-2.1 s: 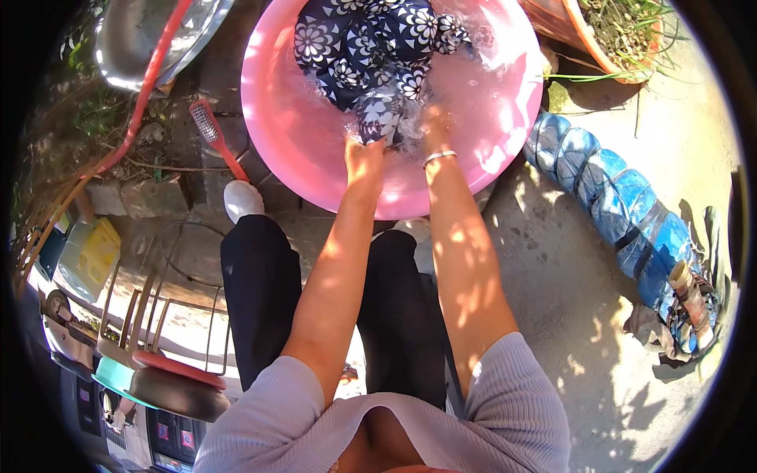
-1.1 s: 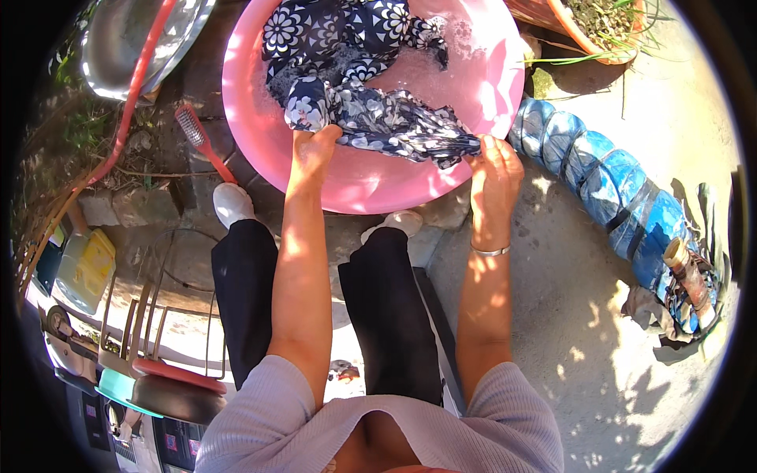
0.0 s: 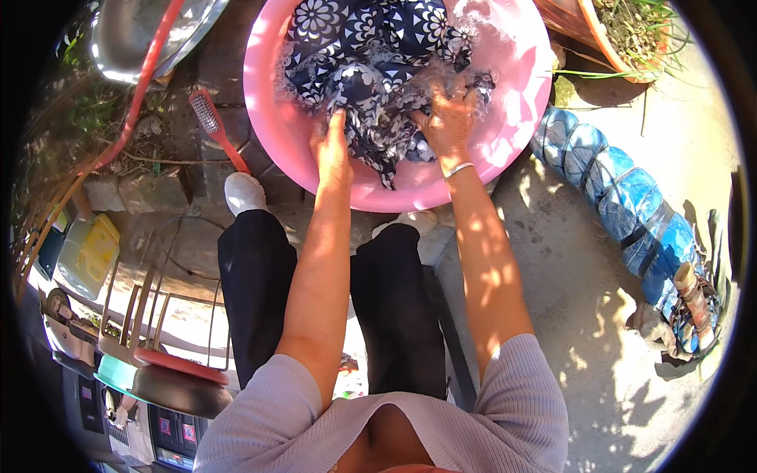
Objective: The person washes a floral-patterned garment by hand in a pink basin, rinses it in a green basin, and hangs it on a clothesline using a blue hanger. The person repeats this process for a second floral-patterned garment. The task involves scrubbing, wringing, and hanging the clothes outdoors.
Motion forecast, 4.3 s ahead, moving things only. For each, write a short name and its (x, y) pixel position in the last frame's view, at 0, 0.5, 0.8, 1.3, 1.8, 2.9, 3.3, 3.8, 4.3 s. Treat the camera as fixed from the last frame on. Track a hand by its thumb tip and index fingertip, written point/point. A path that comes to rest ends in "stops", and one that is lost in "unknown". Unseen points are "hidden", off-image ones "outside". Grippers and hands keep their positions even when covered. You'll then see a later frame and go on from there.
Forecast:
dark underwear with small white flowers: (384, 118) (398, 118) (395, 117) (380, 132) (414, 110) (422, 141) stops
navy garment with large white daisies: (369, 35) (369, 35) (369, 35) (369, 35) (369, 35) (389, 37) (376, 65) (377, 47) (391, 42)
left hand: (341, 109)/(340, 103) (378, 104)/(405, 108) (405, 118)/(405, 110) (355, 118)/(328, 100) (397, 105)/(397, 108) (351, 66)/(368, 56) (358, 81)/(366, 74) (366, 102)/(347, 84) (341, 87)/(355, 84)
right hand: (412, 111)/(431, 77) (394, 152)/(419, 142) (424, 99)/(434, 107) (405, 118)/(417, 85) (399, 157)/(420, 147) (379, 91)/(384, 75) (385, 80)/(409, 71) (382, 84)/(378, 58) (471, 27)/(465, 21)

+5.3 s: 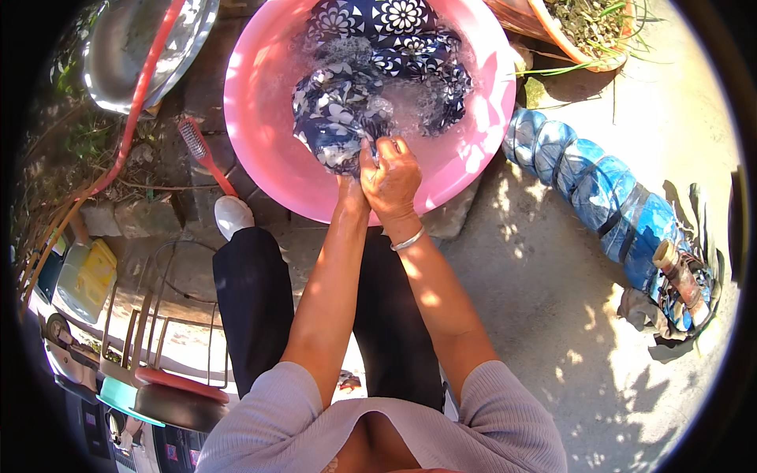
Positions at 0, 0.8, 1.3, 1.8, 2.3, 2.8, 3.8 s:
dark underwear with small white flowers: (339, 116) (353, 132) (336, 115) (350, 129) (343, 138) (355, 168) (335, 139)
left hand: (355, 139)/(363, 135) (320, 140)/(327, 135) (333, 131)/(351, 122) (302, 140)/(293, 135) (334, 140)/(320, 130) (338, 120)/(354, 117) (322, 125)/(327, 126)
right hand: (364, 148)/(376, 154) (375, 105)/(382, 93) (338, 153)/(352, 159) (407, 133)/(430, 110) (364, 104)/(371, 95) (398, 176)/(384, 161) (371, 176)/(390, 155)

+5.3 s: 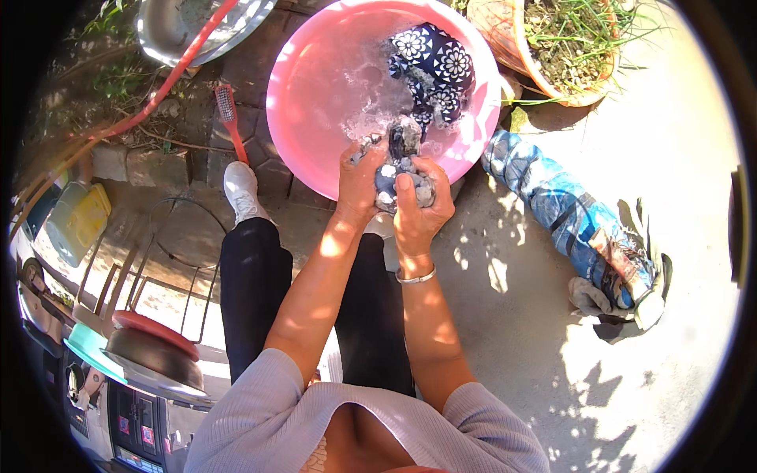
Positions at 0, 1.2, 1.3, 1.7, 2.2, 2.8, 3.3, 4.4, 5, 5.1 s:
dark underwear with small white flowers: (397, 171) outside hidden outside outside (147, 451) (104, 392) (102, 323) (89, 390) (91, 406)

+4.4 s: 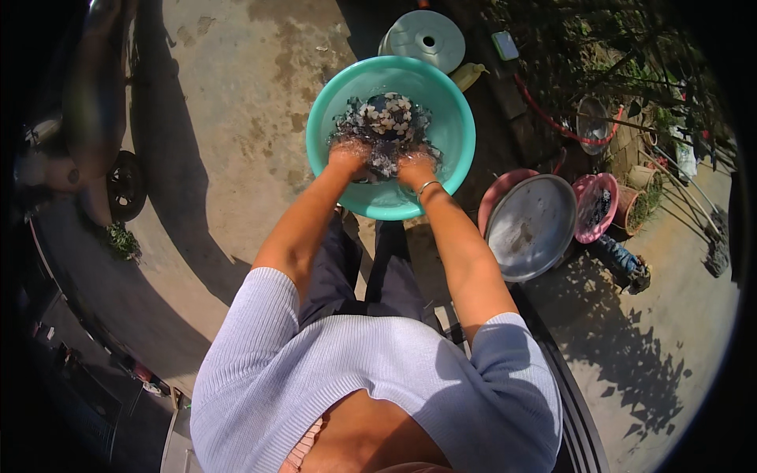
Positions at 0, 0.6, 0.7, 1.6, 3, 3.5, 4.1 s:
dark underwear with small white flowers: (383, 132) (398, 143) (414, 159) (397, 150) (369, 129) (391, 128) (392, 133)
left hand: (367, 179)/(365, 152) (337, 141)/(344, 135) (333, 135)/(340, 130) (320, 118)/(332, 105) (368, 140)/(377, 139) (376, 170)/(356, 127) (374, 152)/(361, 134)
right hand: (404, 167)/(402, 155) (473, 206)/(469, 194) (490, 220)/(487, 205) (441, 187)/(438, 168) (371, 150)/(384, 148) (392, 164)/(406, 124) (402, 153)/(412, 145)

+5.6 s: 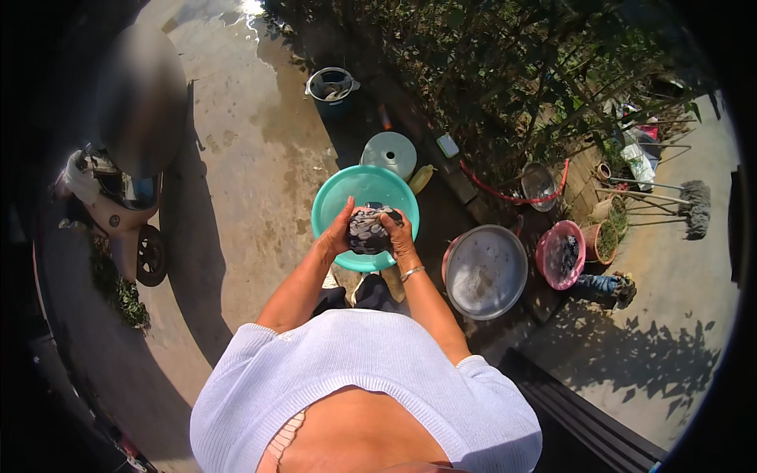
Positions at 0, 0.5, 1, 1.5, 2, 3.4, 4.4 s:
dark underwear with small white flowers: (370, 229) (357, 222) (382, 221) (380, 216) (385, 148) outside outside
left hand: (351, 196)/(376, 209) (349, 195)/(365, 200) (379, 191)/(376, 198) (392, 196)/(387, 188) (254, 122)/(260, 106) outside outside
right hand: (382, 216)/(381, 210) (344, 225)/(361, 210) (394, 200)/(389, 197) (407, 192)/(390, 187) (401, 140)/(404, 138) outside outside

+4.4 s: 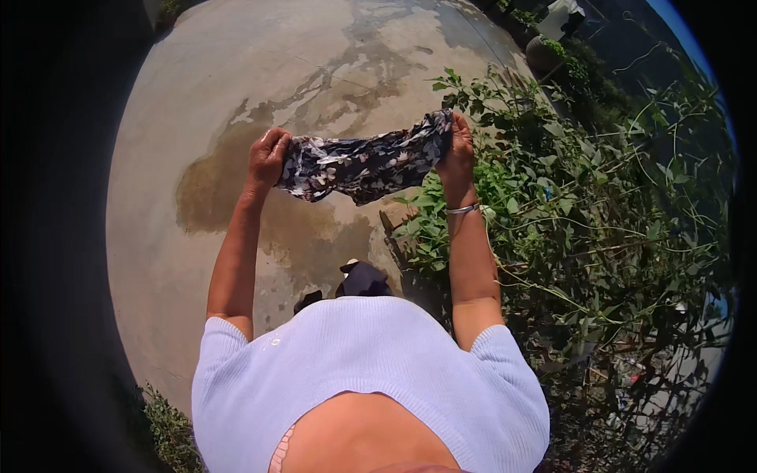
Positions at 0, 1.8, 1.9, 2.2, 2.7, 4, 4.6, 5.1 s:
dark underwear with small white flowers: (364, 163) outside outside outside (518, 5) (541, 27) (538, 26) (535, 24)
left hand: (284, 137)/(289, 139) outside outside (514, 2)/outside (530, 2)/(531, 2) (542, 24)/(543, 24) stops
right hand: (454, 120)/(447, 117) outside outside outside (529, 20)/(532, 23) (561, 38)/(561, 37) (599, 30)/(601, 31) (594, 23)/(594, 25)

